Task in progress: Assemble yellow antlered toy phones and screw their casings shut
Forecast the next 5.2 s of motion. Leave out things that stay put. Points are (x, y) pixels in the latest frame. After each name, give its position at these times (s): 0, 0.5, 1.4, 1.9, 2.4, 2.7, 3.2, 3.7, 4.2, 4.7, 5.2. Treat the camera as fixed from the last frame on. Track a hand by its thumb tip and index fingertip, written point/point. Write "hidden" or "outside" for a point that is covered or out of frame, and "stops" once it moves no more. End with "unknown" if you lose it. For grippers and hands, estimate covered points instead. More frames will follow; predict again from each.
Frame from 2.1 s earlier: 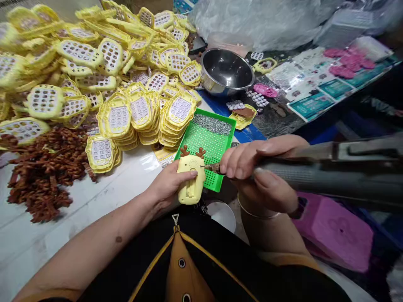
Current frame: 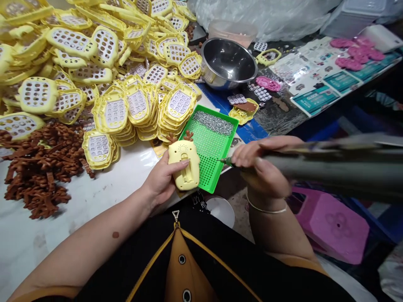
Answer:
assembled yellow toy phone with antlers: (184, 164) (182, 160) (181, 156) (181, 156) (179, 156) (179, 158) (183, 160) (162, 168) (77, 277) outside hidden
electric screwdriver: (321, 164) (312, 208) (325, 167) (308, 150) (318, 193) (309, 234) (289, 246) (263, 276) hidden hidden hidden
left hand: (192, 160)/(186, 145) (189, 154)/(181, 140) (183, 148)/(178, 141) (183, 147)/(178, 141) (188, 156)/(176, 143) (189, 156)/(176, 145) (190, 158)/(180, 148) (168, 164)/(159, 155) outside/(85, 247) outside outside
right hand: (254, 162)/(265, 146) (247, 209)/(258, 189) (245, 164)/(258, 149) (234, 153)/(240, 140) (271, 188)/(278, 169) (239, 230)/(250, 215) (202, 230)/(213, 238) (234, 262)/(254, 238) (136, 288)/(143, 245) outside/(61, 269) outside/(71, 290)

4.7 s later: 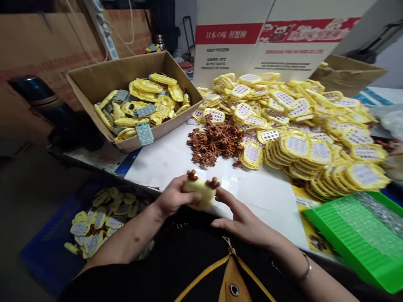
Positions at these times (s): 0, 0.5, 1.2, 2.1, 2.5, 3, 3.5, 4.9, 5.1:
yellow phone back casing: hidden hidden (153, 70) (248, 175) (255, 188) (243, 167) (242, 172) (244, 177) (243, 181)
small wired green and brown circuit board: hidden hidden (149, 114) (268, 203) (273, 203) (260, 181) (241, 190) (253, 197) (253, 202)
left hand: (197, 198)/(200, 185) (151, 116)/(150, 102) (147, 41)/(149, 45) (234, 159)/(250, 162) (255, 182)/(266, 198) (236, 160)/(248, 170) (235, 159)/(248, 173) (248, 175)/(247, 169) (248, 170)/(243, 170)
right hand: (215, 220)/(211, 190) (202, 212)/(197, 208) (204, 181)/(198, 178) (269, 168)/(244, 174) (261, 180)/(256, 184) (260, 186)/(249, 171) (266, 169)/(257, 165) (254, 170)/(246, 168) (256, 171)/(250, 161)

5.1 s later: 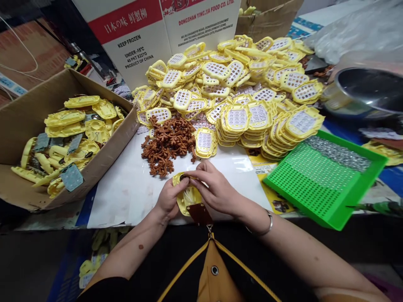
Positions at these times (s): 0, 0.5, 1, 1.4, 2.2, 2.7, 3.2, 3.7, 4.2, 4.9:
yellow phone back casing: (188, 194) (177, 189) (189, 203) (187, 202) (191, 204) (191, 201) (188, 200) (187, 198) (192, 196) (192, 195)
small wired green and brown circuit board: (200, 215) (205, 191) (204, 171) (206, 181) (198, 202) (194, 201) (192, 200) (189, 203) (193, 198) (193, 196)
left hand: (189, 180)/(190, 177) (186, 171)/(182, 170) (201, 192)/(197, 187) (195, 188)/(194, 185) (196, 194)/(198, 188) (194, 191)/(196, 186) (183, 198)/(192, 185) (191, 192)/(192, 180) (200, 195)/(195, 178) (198, 195)/(196, 180)
right hand: (195, 179)/(188, 169) (214, 212)/(195, 185) (199, 167)/(200, 161) (206, 184)/(206, 176) (207, 205)/(199, 203) (201, 210)/(195, 208) (197, 213)/(191, 206) (187, 216)/(184, 185) (190, 210)/(186, 182) (190, 207)/(189, 181)

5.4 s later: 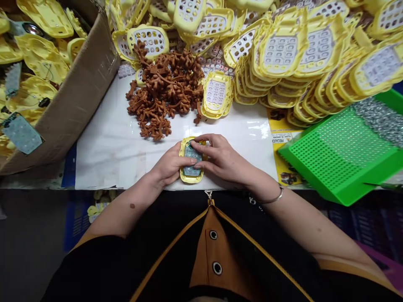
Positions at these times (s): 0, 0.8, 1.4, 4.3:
yellow phone back casing: (191, 160) (270, 166) (344, 168) (344, 168)
small wired green and brown circuit board: (192, 162) (268, 169) (343, 170) (343, 170)
left hand: (198, 163)/(195, 145) (285, 175)/(279, 152) (375, 179)/(355, 157) (368, 177)/(364, 160)

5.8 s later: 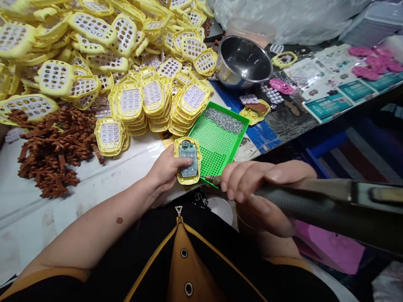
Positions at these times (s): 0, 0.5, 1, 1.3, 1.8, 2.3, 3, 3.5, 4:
electric screwdriver: (315, 201) (309, 190) (308, 193) (312, 201) (310, 212) (305, 186) (290, 179) (237, 174) (237, 174)
yellow phone back casing: (188, 160) (187, 160) (187, 159) (187, 160) (187, 159) (187, 159) (168, 171) (78, 212) (63, 217)
small wired green and brown circuit board: (188, 162) (188, 162) (188, 161) (188, 161) (187, 160) (188, 161) (168, 174) (78, 214) (63, 219)
left hand: (197, 162)/(194, 149) (197, 163)/(194, 149) (196, 163)/(194, 149) (196, 163)/(193, 149) (195, 161)/(193, 148) (195, 163)/(191, 148) (174, 175)/(175, 158) (80, 212)/(87, 192) (63, 218)/(72, 202)
right hand: (247, 201)/(275, 182) (238, 189)/(259, 171) (232, 194)/(253, 174) (237, 196)/(260, 177) (230, 199)/(253, 184) (221, 186)/(239, 176) (244, 177)/(264, 163) (111, 191)/(99, 187) (91, 167)/(91, 159)

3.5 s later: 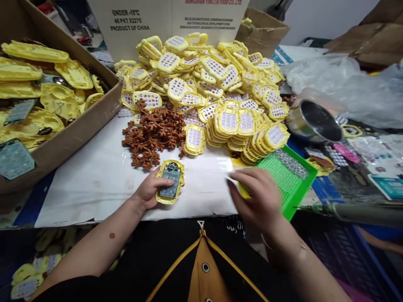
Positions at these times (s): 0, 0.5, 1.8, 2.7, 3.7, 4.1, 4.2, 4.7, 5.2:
yellow phone back casing: (169, 182) (156, 181) (176, 195) (174, 193) (170, 193) (182, 198) (180, 192) (176, 175) (190, 170)
small wired green and brown circuit board: (169, 184) (156, 183) (176, 197) (173, 195) (169, 195) (182, 201) (179, 195) (179, 174) hidden
brown plastic antler piece: hidden (193, 153) (185, 173) (181, 171) (179, 166) (198, 175) (192, 168) (179, 155) (197, 153)
yellow phone front casing with white keypad: (195, 138) (195, 138) (195, 138) (195, 138) (189, 179) (194, 188) (196, 184) (184, 175) (184, 172)
left hand: (176, 183)/(176, 170) (161, 182)/(164, 173) (181, 198)/(186, 186) (178, 196)/(182, 182) (173, 196)/(182, 185) (186, 202)/(194, 189) (183, 197)/(190, 183) (181, 159)/(178, 149) (200, 169)/(192, 151)
right hand: (212, 176)/(207, 169) (194, 151)/(194, 145) (192, 176)/(194, 173) (189, 160)/(188, 162) (214, 191)/(208, 174) (216, 195)/(191, 182) (219, 194)/(195, 180) (195, 186)/(186, 173) (188, 189)/(187, 173)

